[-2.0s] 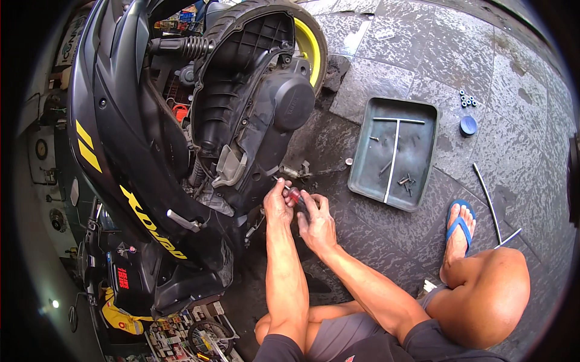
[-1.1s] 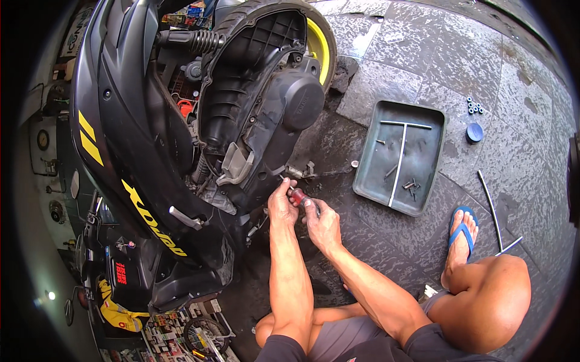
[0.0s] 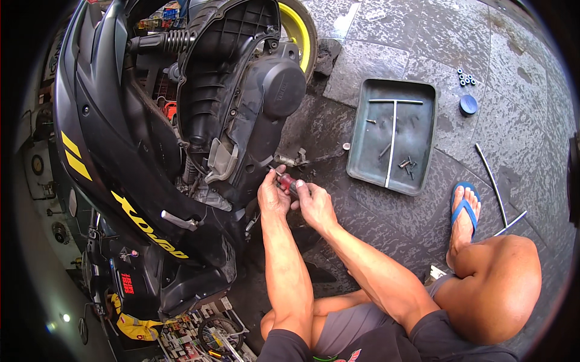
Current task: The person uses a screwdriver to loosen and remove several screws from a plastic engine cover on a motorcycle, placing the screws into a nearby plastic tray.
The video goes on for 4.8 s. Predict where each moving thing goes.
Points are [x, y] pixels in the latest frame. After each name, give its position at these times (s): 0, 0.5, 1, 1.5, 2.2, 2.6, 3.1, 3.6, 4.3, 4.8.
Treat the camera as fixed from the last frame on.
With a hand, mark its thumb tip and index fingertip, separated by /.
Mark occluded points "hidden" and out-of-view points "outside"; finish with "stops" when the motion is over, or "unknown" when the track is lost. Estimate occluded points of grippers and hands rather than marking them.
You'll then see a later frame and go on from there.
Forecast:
right hand: [297, 186]/[300, 187] [297, 185]/[302, 185] [298, 186]/[303, 179] [297, 191]/[301, 181] [304, 180]/[299, 183] [296, 183]/[306, 166] [308, 176]/[313, 167] [306, 180]/[309, 175] [302, 182]/[305, 178] [300, 184]/[306, 175]

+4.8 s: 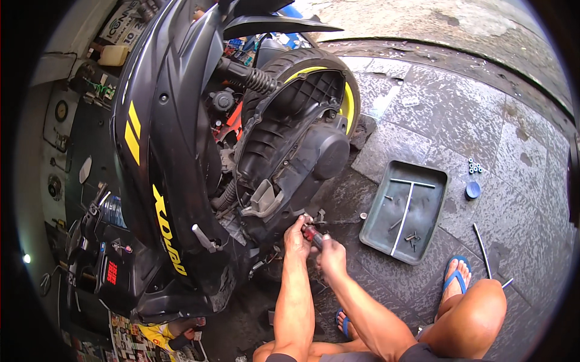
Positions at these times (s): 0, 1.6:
right hand: [321, 237]/[326, 231] [317, 231]/[310, 239]

